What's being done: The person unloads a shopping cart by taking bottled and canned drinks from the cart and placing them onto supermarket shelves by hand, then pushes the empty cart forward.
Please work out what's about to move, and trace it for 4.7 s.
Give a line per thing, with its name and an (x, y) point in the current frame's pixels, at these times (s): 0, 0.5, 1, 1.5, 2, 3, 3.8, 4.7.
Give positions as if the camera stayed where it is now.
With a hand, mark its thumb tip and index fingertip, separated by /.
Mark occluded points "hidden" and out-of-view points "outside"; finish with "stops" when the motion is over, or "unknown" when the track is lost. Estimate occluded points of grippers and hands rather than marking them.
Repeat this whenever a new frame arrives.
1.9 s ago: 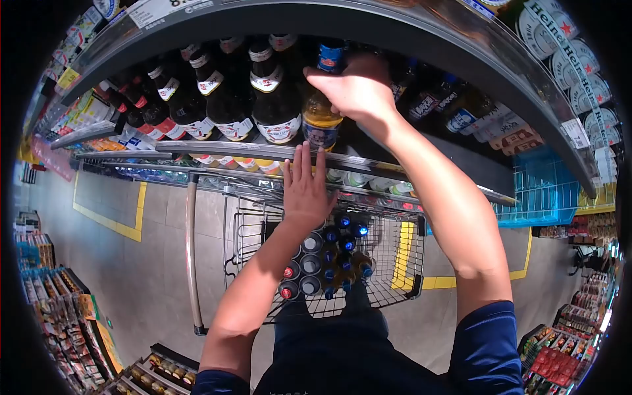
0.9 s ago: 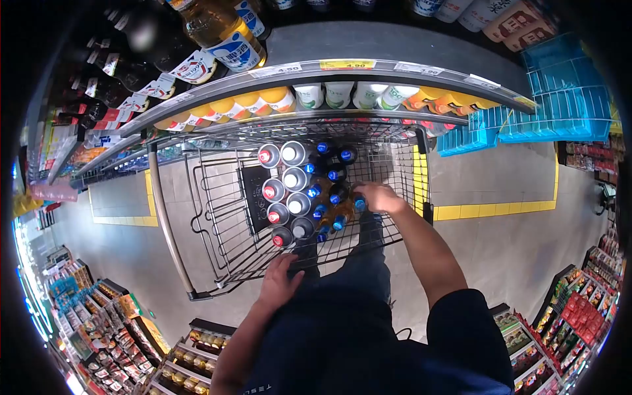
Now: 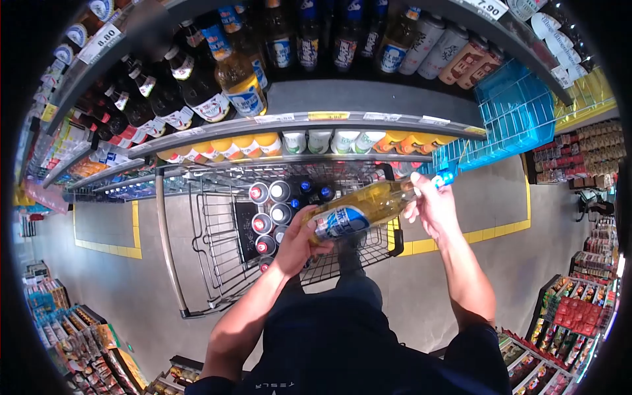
golden beer bottle with light blue neck: (367, 207) (342, 68) (282, 54) stops
golden beer bottle with light blue neck: (320, 245) (320, 245) (320, 245) (320, 245) (320, 245) (367, 238) (353, 199) (314, 74)
left hand: (312, 222)/(315, 206) (312, 114)/(282, 90) (312, 125)/(288, 84) (311, 120)/(288, 85) (288, 188)/(280, 162) (309, 272)/(301, 253) (320, 247)/(287, 223) (319, 140)/(287, 98)
right hand: (414, 175)/(409, 184) (376, 37)/(375, 48) (267, 23)/(285, 6) (254, 20)/(272, 13) (329, 149)/(334, 157) (379, 234)/(381, 233) (412, 145)/(399, 150) (295, 56)/(325, 64)

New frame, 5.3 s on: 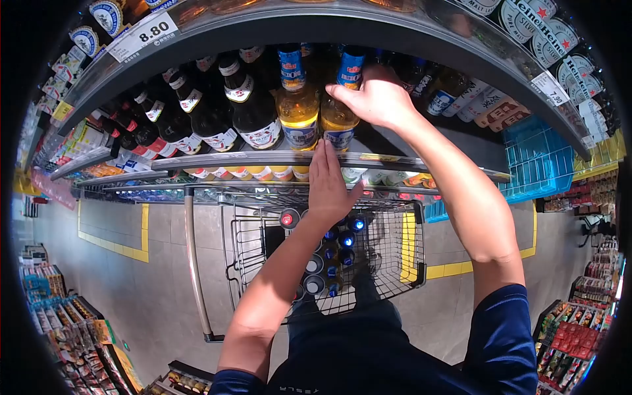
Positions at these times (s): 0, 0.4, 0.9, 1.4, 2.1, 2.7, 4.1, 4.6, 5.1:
dark beer bottle with blue neck: hidden hidden (350, 262) (348, 261) (393, 258) (456, 141) (373, 100) stops
dark beer bottle with blue neck: (357, 225) (357, 225) (357, 225) (357, 225) (357, 225) (357, 225) (357, 225) (357, 226) (380, 227)
left hand: (361, 182)/(327, 141) (360, 195)/(337, 157) (313, 294)/(306, 280) (313, 309)/(306, 303) (309, 310)/(302, 305) (340, 278)/(333, 258) (390, 167)/(387, 133) (341, 296)/(340, 283) (356, 296)/(351, 282)
right hand: (329, 89)/(353, 88) (331, 87)/(355, 84) (370, 230)/(378, 235) (342, 267)/(347, 255) (395, 256)/(397, 251) (501, 127)/(492, 129) (383, 66)/(395, 59) (362, 232)/(367, 217) (385, 225)/(388, 222)

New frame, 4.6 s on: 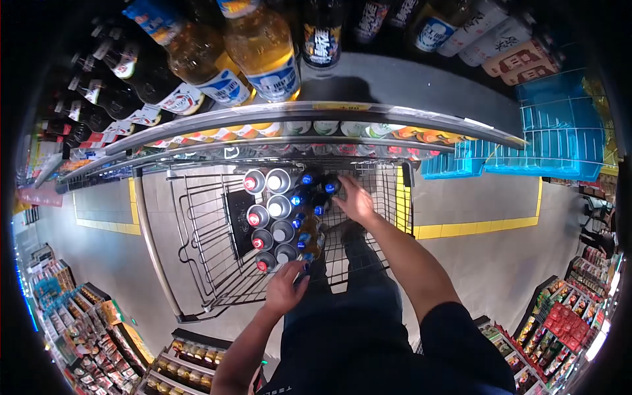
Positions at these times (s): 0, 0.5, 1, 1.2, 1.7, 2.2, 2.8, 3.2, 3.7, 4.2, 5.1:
dark beer bottle with blue neck: (331, 188) (357, 190) (448, 204) (454, 131) (369, 45) (322, 43) (322, 50) stops
dark beer bottle with blue neck: (319, 208) (319, 208) (319, 208) (319, 208) (319, 208) (319, 208) (319, 208) (317, 209) (372, 232) (432, 206) (379, 33)
left hand: (305, 277)/(303, 262) (321, 278)/(315, 262) (382, 226)/(363, 175) (375, 148)/(360, 113) (380, 156)/(360, 100) (359, 151)/(327, 102) (300, 231)/(292, 217) (306, 296)/(301, 282) (324, 259)/(309, 235) (348, 210)/(355, 182) (416, 126)/(387, 65)
right hand: (336, 196)/(342, 178) (363, 189)/(366, 185) (527, 197)/(514, 201) (536, 149)/(522, 142) (362, 6)/(409, 36) (292, 13)/(355, 10) (342, 177)/(348, 174) (312, 214)/(318, 195) (429, 208)/(421, 214) (511, 200)/(497, 191) outside

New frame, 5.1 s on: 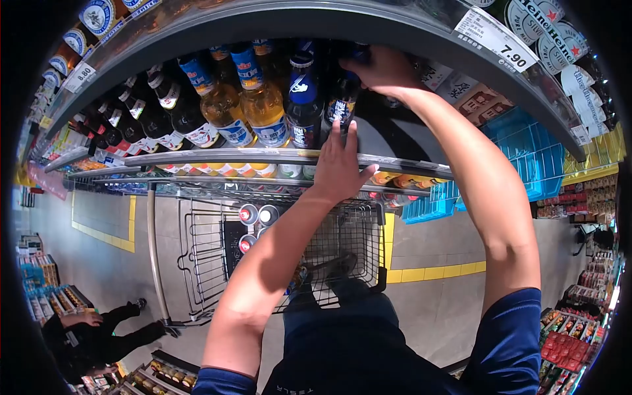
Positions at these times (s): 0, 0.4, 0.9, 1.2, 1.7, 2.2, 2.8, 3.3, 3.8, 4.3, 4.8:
dark beer bottle with blue neck: (344, 99) (345, 98) (361, 52) stops
dark beer bottle with blue neck: (285, 232) (285, 232) (285, 232) (285, 233) (306, 236) (366, 240) (392, 122) (346, 115) stops
left hand: (373, 168)/(351, 122) (375, 167)/(354, 121) (284, 267)/(281, 255) (283, 314)/(278, 304) (281, 315)/(277, 305) (332, 266)/(320, 234) (369, 192)/(355, 153) (366, 196)/(346, 153) (358, 197)/(341, 158) (317, 267)/(307, 244) (292, 294)/(288, 279)
right hand: (339, 57)/(358, 43) (336, 59)/(353, 46) (325, 246)/(330, 241) (281, 238)/(283, 224) (308, 240)/(311, 232) (415, 219)/(408, 213) (414, 100)/(417, 101) (341, 85)/(365, 82) (334, 86)/(362, 91) (336, 87)/(353, 80) (329, 202)/(333, 198)

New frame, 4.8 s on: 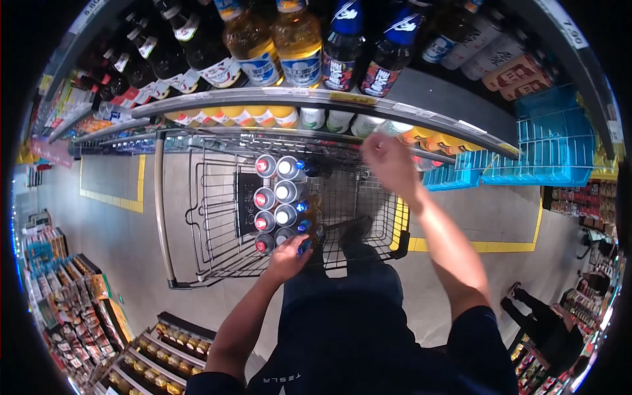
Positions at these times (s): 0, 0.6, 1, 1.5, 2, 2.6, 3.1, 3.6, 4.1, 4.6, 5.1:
dark beer bottle with blue neck: (309, 167) (308, 176) (353, 184) (500, 170) (481, 87) (429, 50) (427, 40) stops
yellow drink bottle with blue cap: (308, 205) (308, 205) (308, 205) (308, 205) (308, 205) (308, 205) (308, 205) (308, 205) (308, 205) (308, 204) (367, 209)
left hand: (310, 253)/(306, 237) (302, 273)/(298, 262) (303, 267)/(297, 259) (304, 262)/(297, 252) (303, 261)/(296, 252) (302, 260)/(297, 252) (302, 260)/(296, 252) (303, 260)/(297, 251) (301, 261)/(293, 253) (303, 250)/(301, 235) (347, 237)/(343, 202)
right hand: (363, 151)/(368, 147) (301, 183)/(307, 170) (351, 182)/(356, 178) (555, 192)/(547, 180) (514, 67)/(509, 74) (439, 6)/(447, 6) outside outside (420, 108)/(424, 107) (299, 212)/(298, 197) (378, 214)/(386, 206)

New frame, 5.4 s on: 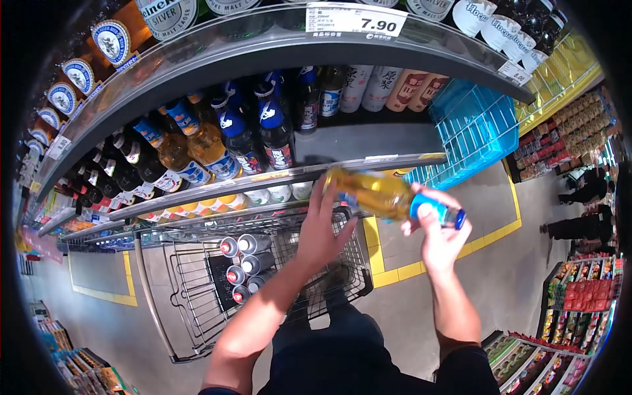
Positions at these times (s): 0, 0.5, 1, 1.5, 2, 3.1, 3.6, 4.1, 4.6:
yellow drink bottle with blue cap: (385, 197) (357, 124) (316, 130) (313, 132) (312, 136) (309, 133) (307, 125) (307, 123) (309, 134)
left hand: (353, 222)/(331, 179) (355, 257)/(347, 232) (325, 299)/(314, 279) (309, 306)/(299, 287) (307, 313)/(298, 297) (312, 314)/(303, 297) (298, 319)/(290, 303) (304, 318)/(295, 302) (307, 316)/(299, 301)
right hand: (422, 207)/(423, 194) (359, 100)/(375, 120) (303, 105)/(324, 117) (298, 103)/(327, 88) (297, 118)/(333, 119) (294, 113)/(318, 103) (292, 92)/(304, 79) (295, 93)/(309, 83) (295, 108)/(315, 100)

